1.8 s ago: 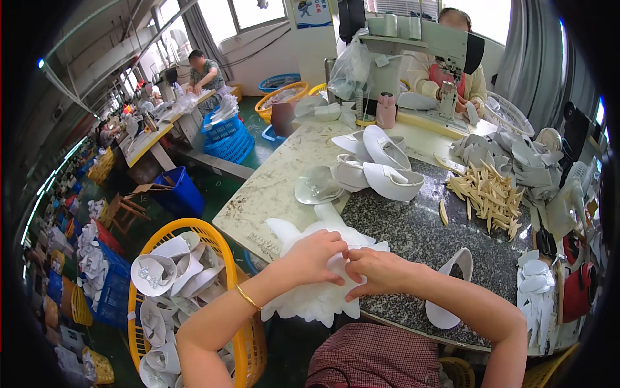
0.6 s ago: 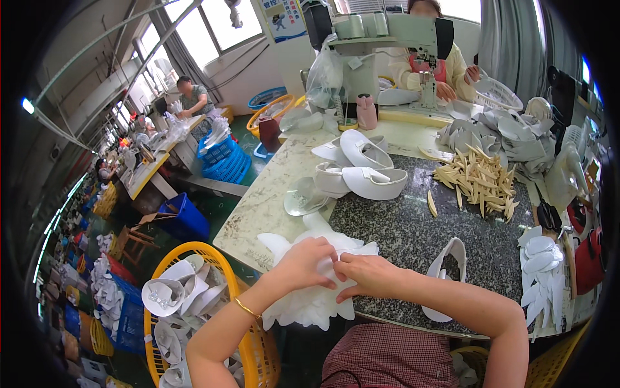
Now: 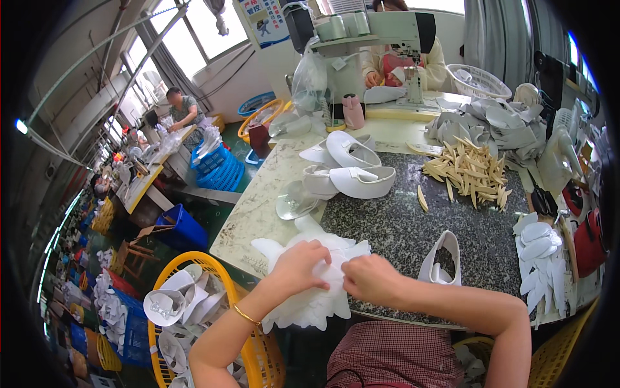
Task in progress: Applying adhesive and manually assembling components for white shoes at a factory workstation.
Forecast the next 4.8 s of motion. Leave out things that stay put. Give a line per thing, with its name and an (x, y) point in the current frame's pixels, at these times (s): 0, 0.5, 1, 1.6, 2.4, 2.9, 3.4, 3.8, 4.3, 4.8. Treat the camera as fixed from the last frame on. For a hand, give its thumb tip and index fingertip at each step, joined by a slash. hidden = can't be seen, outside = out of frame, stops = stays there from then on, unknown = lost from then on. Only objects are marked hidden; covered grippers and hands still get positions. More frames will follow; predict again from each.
white shoe upper: (441, 265) (441, 265) (441, 265) (440, 273) (442, 273) (442, 272) (441, 272) (441, 272) (456, 289) (469, 303)
white crescent reinforcement sheet: hidden (471, 269) (435, 301) (433, 302) (429, 303) (426, 302) (428, 302) hidden hidden hidden
left hand: (326, 285)/(325, 263) (393, 307)/(412, 298) (423, 297)/(418, 294) (421, 299)/(415, 295) (408, 297)/(423, 293) (415, 295)/(414, 290) (404, 274)/(405, 271) (403, 328)/(395, 327) (394, 381)/(395, 376) (426, 320)/(415, 310)
right hand: (344, 280)/(355, 277) (495, 273)/(491, 280) (460, 298)/(460, 299) (455, 298)/(461, 298) (439, 314)/(432, 300) (431, 300)/(431, 294) (432, 304)/(431, 293) (408, 330)/(423, 289) (462, 321)/(460, 311) (498, 295)/(498, 284)

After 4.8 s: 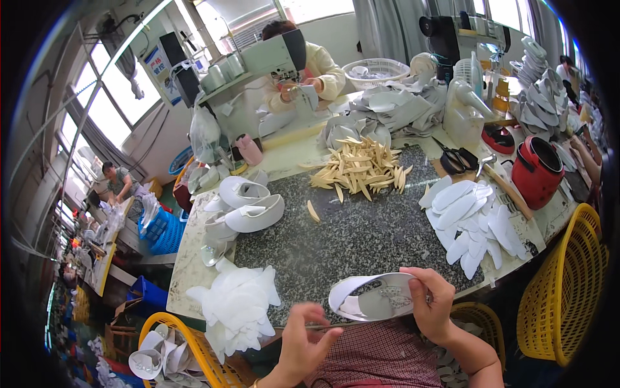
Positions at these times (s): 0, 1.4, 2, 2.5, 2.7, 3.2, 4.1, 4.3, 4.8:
white shoe upper: (374, 297) (339, 277) (343, 276) (343, 277) (344, 275) (358, 282) (387, 283) (387, 282) (371, 254)
left hand: (338, 322)/(325, 315) (348, 296)/(352, 282) (346, 289)/(358, 279) (347, 286)/(358, 287) (348, 284)/(355, 276) (348, 280)/(349, 282) (362, 300)/(364, 290) (338, 284)/(353, 271) (358, 293)/(347, 287)
right hand: (410, 279)/(403, 269) (364, 289)/(371, 280) (368, 289)/(372, 278) (369, 287)/(373, 281) (373, 289)/(381, 278) (379, 279)/(380, 276) (387, 263)/(372, 276) (390, 272)/(370, 286) (448, 295)/(449, 290)

